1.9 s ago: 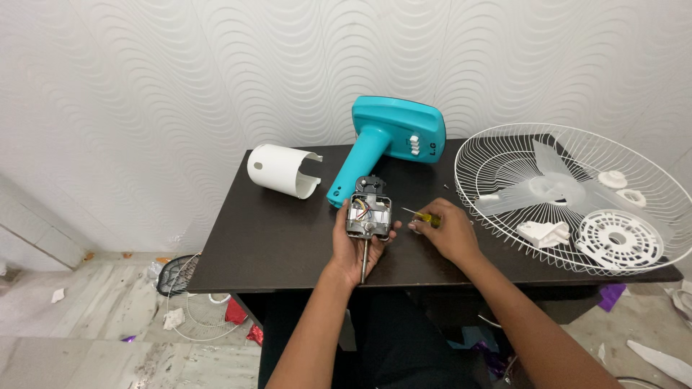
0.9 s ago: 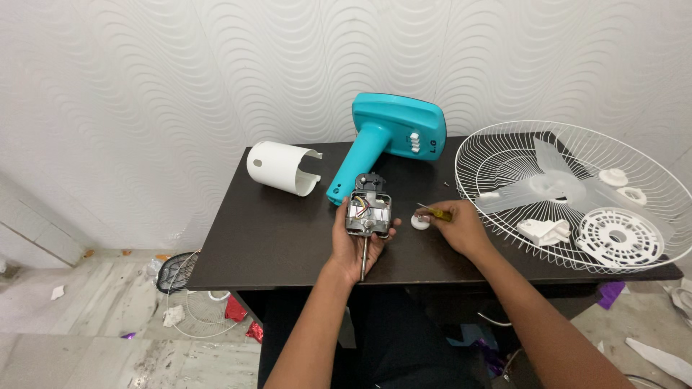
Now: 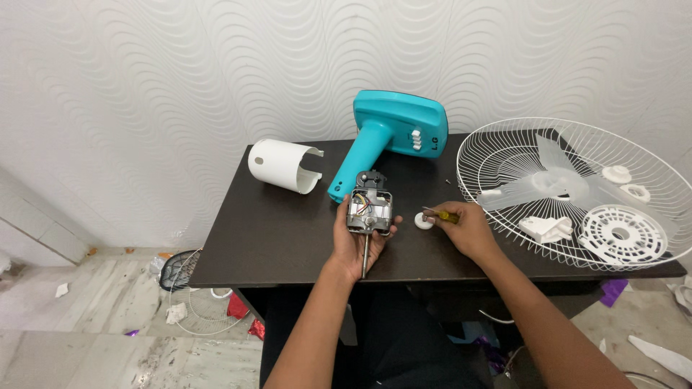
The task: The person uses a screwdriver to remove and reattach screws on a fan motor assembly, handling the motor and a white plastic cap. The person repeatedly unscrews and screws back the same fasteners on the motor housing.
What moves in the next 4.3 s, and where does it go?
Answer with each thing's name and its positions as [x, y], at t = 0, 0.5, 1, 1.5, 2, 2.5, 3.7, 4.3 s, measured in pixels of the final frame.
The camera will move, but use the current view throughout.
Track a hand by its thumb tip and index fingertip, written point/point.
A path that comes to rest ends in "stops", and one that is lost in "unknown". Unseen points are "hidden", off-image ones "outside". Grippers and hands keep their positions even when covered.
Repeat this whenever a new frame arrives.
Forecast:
metal fan motor assembly: [370, 209] [369, 210] [371, 208] [368, 210] [372, 210] [384, 213] [387, 214] [396, 212]
yellow-handled screwdriver: [444, 215] [441, 216] [441, 216] [443, 220] [451, 215] [445, 175] [431, 207] [475, 205]
small round white plastic cap: [424, 220] [424, 218] [429, 221] [427, 216] [427, 205] [409, 173] [406, 185] [439, 188]
left hand: [344, 193]/[389, 203] [344, 194]/[389, 202] [344, 194]/[389, 204] [343, 194]/[387, 202] [346, 193]/[391, 204] [358, 193]/[403, 211] [362, 194]/[404, 209] [385, 187]/[403, 207]
right hand: [429, 220]/[426, 212] [429, 221]/[428, 214] [426, 234]/[434, 218] [428, 228]/[433, 218] [432, 215]/[431, 203] [422, 174]/[418, 179] [407, 201]/[408, 185] [442, 198]/[445, 190]

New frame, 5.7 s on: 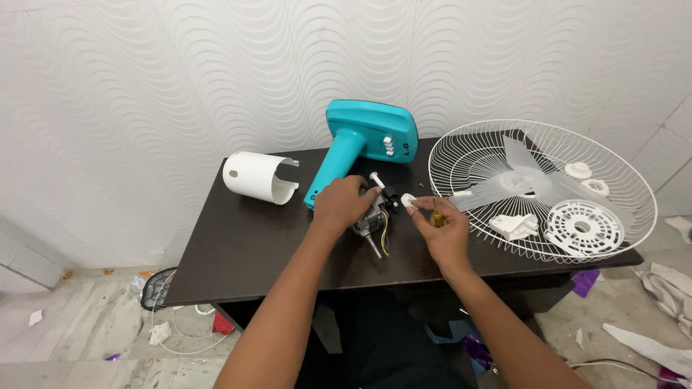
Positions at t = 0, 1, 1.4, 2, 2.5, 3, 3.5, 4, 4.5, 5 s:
metal fan motor assembly: [373, 214] [365, 211] [365, 211] [365, 211] [377, 212] [376, 217] [383, 226] [378, 223] [380, 220] [379, 218]
yellow-handled screwdriver: [437, 216] [458, 239] [451, 237] [463, 227] [446, 229] [452, 224] [436, 217] [439, 217] [438, 216] [448, 209]
small round white plastic cap: [409, 201] [430, 210] [430, 216] [431, 210] [421, 222] [421, 216] [406, 211] stops
left hand: [377, 193]/[364, 193] [425, 216]/[433, 216] [426, 219]/[437, 221] [416, 214]/[403, 198] [375, 285]/[392, 209] [379, 220]/[378, 198] [386, 212]/[380, 206] [396, 225]/[354, 182] [413, 233]/[399, 206] [414, 228]/[402, 206]
right hand: [409, 211]/[412, 205] [436, 226]/[435, 211] [448, 230]/[435, 213] [435, 219]/[432, 215] [423, 227]/[423, 225] [427, 221]/[425, 221] [412, 216]/[410, 214] [414, 215]/[412, 211] [415, 214]/[413, 212] [424, 205]/[422, 202]

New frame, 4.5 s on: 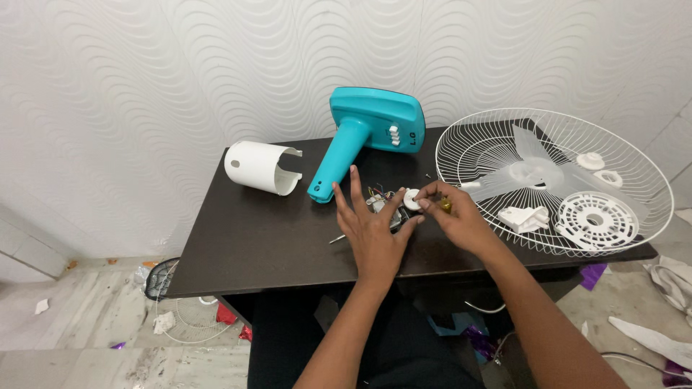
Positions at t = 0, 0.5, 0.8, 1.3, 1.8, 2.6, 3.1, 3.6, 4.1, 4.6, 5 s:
yellow-handled screwdriver: [443, 204] [454, 197] [450, 193] [429, 209] [429, 214] [418, 209] [435, 181] [429, 172] [420, 177] [415, 178] [409, 182]
right hand: [420, 202]/[418, 200] [429, 193]/[427, 190] [424, 195]/[420, 186] [413, 202]/[408, 196] [420, 210]/[415, 201] [426, 206]/[416, 199] [447, 189]/[438, 174] [436, 172]/[429, 159] [421, 173]/[414, 160] [410, 177]/[413, 158] [402, 178]/[406, 165]

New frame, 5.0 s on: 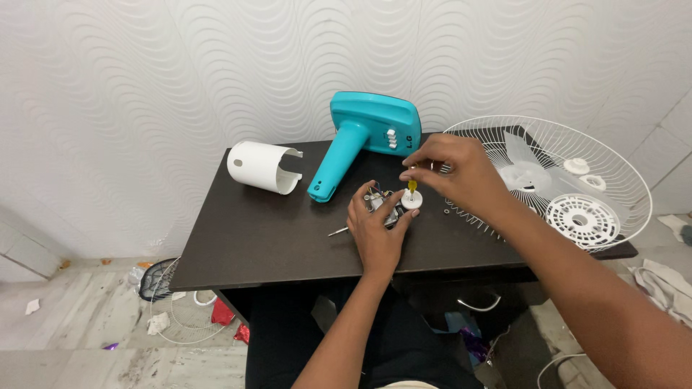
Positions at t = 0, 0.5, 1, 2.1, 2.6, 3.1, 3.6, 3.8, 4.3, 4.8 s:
right hand: [406, 178]/[409, 166] [407, 170]/[404, 153] [407, 168]/[401, 150] [403, 174]/[402, 161] [400, 180]/[430, 183] [407, 173]/[413, 168] [405, 173]/[419, 160] [415, 165]/[405, 151] [400, 175]/[409, 159] [403, 179]/[420, 170]

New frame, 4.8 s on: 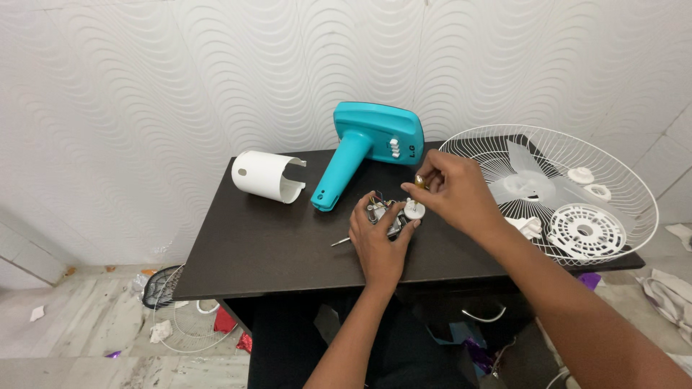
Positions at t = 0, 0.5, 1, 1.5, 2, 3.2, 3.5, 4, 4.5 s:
yellow-handled screwdriver: [418, 186] [414, 192] [405, 182] [412, 188] [419, 192] [408, 181] [416, 183] [400, 183] [453, 186]
left hand: [419, 225]/[404, 207] [419, 225]/[404, 207] [419, 225]/[404, 207] [417, 224]/[402, 206] [419, 230]/[404, 210] [411, 221]/[394, 205] stops
right hand: [405, 189]/[422, 180] [413, 190]/[401, 175] [393, 189]/[404, 179] [413, 178]/[399, 168] [422, 179]/[413, 168] [407, 181]/[396, 160] [418, 180]/[413, 168] [391, 192]/[402, 180] [429, 178]/[431, 177]

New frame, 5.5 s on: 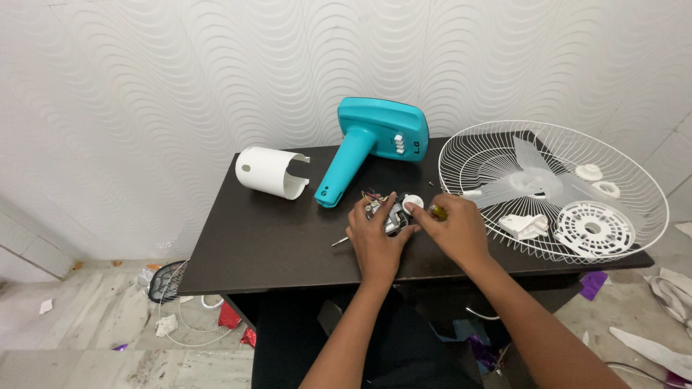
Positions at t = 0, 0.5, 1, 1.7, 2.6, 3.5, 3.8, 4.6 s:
metal fan motor assembly: [387, 214] [388, 214] [382, 215] [385, 238] [333, 237] [383, 229] [409, 219] [400, 219]
yellow-handled screwdriver: [438, 211] [453, 214] [449, 215] [432, 248] [391, 228] [432, 204] [442, 209] [442, 212]
small round white plastic cap: [413, 203] [413, 203] [404, 204] [402, 241] [344, 258] [385, 258] [388, 242] [373, 235]
left hand: [419, 231]/[394, 196] [420, 229]/[394, 196] [391, 215]/[368, 190] [369, 223]/[364, 210] [268, 240]/[298, 220] [354, 204]/[348, 200] [360, 184]/[365, 179] [400, 243]/[390, 203]
right hand: [409, 209]/[433, 218] [426, 200]/[444, 223] [428, 206]/[427, 203] [401, 257]/[409, 222] [379, 233]/[380, 222] [421, 199]/[422, 198] [431, 203]/[433, 202] [429, 206]/[431, 200]

